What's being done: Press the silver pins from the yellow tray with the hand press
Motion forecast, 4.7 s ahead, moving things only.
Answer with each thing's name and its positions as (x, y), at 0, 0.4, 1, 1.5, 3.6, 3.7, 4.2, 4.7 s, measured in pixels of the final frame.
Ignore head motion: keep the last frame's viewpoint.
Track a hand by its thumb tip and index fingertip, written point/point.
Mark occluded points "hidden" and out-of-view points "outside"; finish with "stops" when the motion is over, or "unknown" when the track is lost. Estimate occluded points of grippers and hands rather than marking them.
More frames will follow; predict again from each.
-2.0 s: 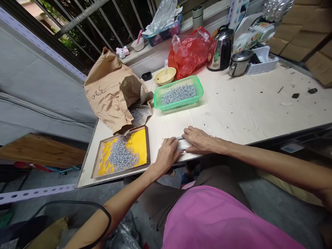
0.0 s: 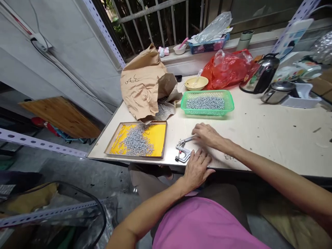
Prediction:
left hand: (215, 171)/(211, 159) (216, 172)/(212, 155) (214, 173)/(211, 162) (214, 174)/(209, 160) (110, 148)/(113, 147) (112, 147)/(114, 147) (116, 144)/(117, 146) (122, 137)/(124, 138)
right hand: (193, 138)/(194, 137) (176, 156)/(176, 158) (171, 149)/(169, 151) (210, 75)/(210, 70) unknown

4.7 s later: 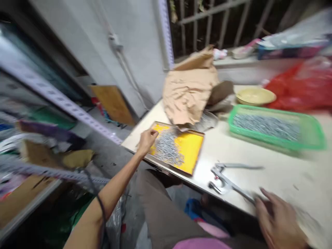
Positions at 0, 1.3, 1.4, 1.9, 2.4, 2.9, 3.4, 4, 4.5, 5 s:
silver metal hand press pliers: (231, 180) (232, 168) (232, 168) (232, 169) (234, 173) (238, 176) (240, 177) (243, 178) (249, 179) (243, 177)
small silver pin: hidden (229, 175) (229, 176) (227, 177) (229, 181) (230, 184) stops
left hand: (159, 135)/(160, 136) (235, 175)/(226, 176) (234, 176)/(225, 177) (229, 178)/(224, 181) (231, 185)/(228, 188) (232, 186)/(229, 188) (230, 185)/(229, 189) (232, 186)/(228, 190) (232, 187)/(227, 189) (233, 185)/(228, 186)

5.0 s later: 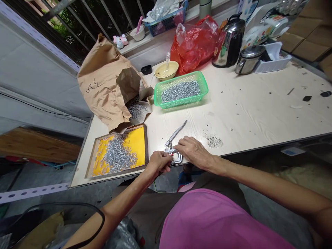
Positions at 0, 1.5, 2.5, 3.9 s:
right hand: (179, 150)/(177, 151) (191, 150)/(186, 144) (192, 149)/(186, 142) (189, 152)/(182, 135)

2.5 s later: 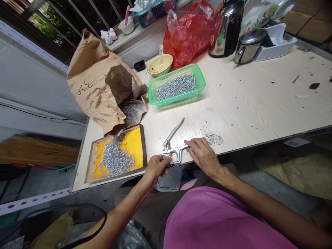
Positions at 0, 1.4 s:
right hand: (191, 149)/(184, 142) (187, 151)/(180, 134)

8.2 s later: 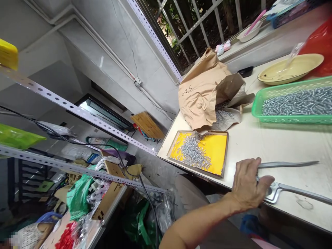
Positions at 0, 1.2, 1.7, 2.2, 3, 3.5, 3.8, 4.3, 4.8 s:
silver metal hand press pliers: (280, 184) (282, 184) (278, 183) (274, 173) (269, 173) (272, 170) (271, 169) (271, 166) (274, 167)
left hand: (275, 180)/(262, 160) (276, 181)/(264, 159) (272, 177)/(263, 159) (249, 169)/(248, 173) (260, 181)/(251, 188) (259, 175)/(253, 183) (259, 176)/(253, 183) (326, 215)/(315, 193) outside

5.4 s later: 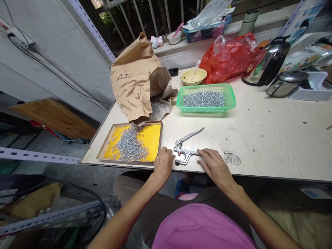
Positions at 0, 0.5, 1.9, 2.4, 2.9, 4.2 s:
small silver pin: hidden hidden hidden hidden (155, 144) (179, 158)
left hand: (172, 154)/(171, 156) (178, 112)/(180, 112) (133, 137)/(136, 138) (133, 137)/(136, 138) (156, 142)/(154, 144) (182, 157)/(176, 162)
right hand: (201, 160)/(198, 151) (200, 158)/(196, 150) (199, 166)/(197, 155) (199, 164)/(197, 155) (201, 159)/(198, 151) (202, 158)/(199, 151)

